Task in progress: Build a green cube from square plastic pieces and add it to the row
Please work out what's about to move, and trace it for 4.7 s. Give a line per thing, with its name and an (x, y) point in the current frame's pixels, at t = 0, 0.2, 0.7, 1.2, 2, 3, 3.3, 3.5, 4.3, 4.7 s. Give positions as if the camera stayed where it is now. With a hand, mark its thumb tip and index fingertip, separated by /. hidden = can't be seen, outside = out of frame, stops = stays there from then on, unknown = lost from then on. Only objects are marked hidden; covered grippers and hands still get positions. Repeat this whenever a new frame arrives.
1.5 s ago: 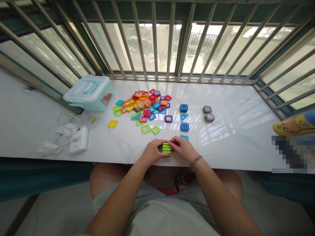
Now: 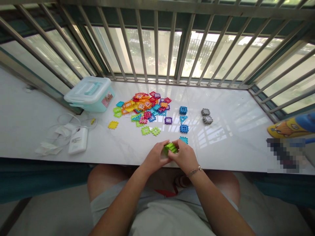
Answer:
green square piece stack: (171, 149) (171, 152) (170, 148) (170, 143) (169, 143) (200, 134) (200, 134) (200, 134) (200, 134) (198, 128)
left hand: (170, 156)/(169, 142) (170, 157)/(170, 143) (171, 151)/(168, 148) (171, 144)/(167, 143) (173, 144)/(168, 144) (167, 150)/(163, 150) stops
right hand: (170, 151)/(172, 146) (173, 155)/(172, 148) (172, 152)/(171, 142) (170, 149)/(166, 138) (170, 148)/(166, 137) (199, 139)/(197, 130) (199, 139)/(196, 130) (199, 139)/(196, 130) (201, 138)/(200, 137) (199, 132)/(198, 132)

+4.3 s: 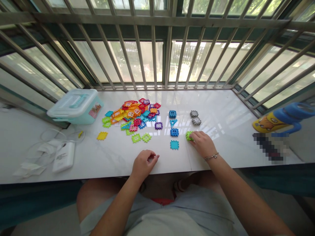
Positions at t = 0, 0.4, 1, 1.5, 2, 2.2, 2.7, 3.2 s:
green square piece stack: (190, 136) (187, 131) (182, 116) (183, 113) stops
left hand: (157, 156)/(155, 158) (157, 155)/(155, 158) (157, 155)/(154, 158) (156, 155)/(154, 159) (156, 155)/(154, 159) (157, 156)/(155, 159) (168, 152)/(165, 150) (174, 153)/(172, 146)
right hand: (191, 140)/(190, 139) (189, 134)/(188, 134) (184, 119)/(183, 118) (188, 114)/(187, 111) (192, 124)/(198, 118) (194, 133)/(198, 128) (193, 150)/(195, 148) (194, 150)/(195, 150)

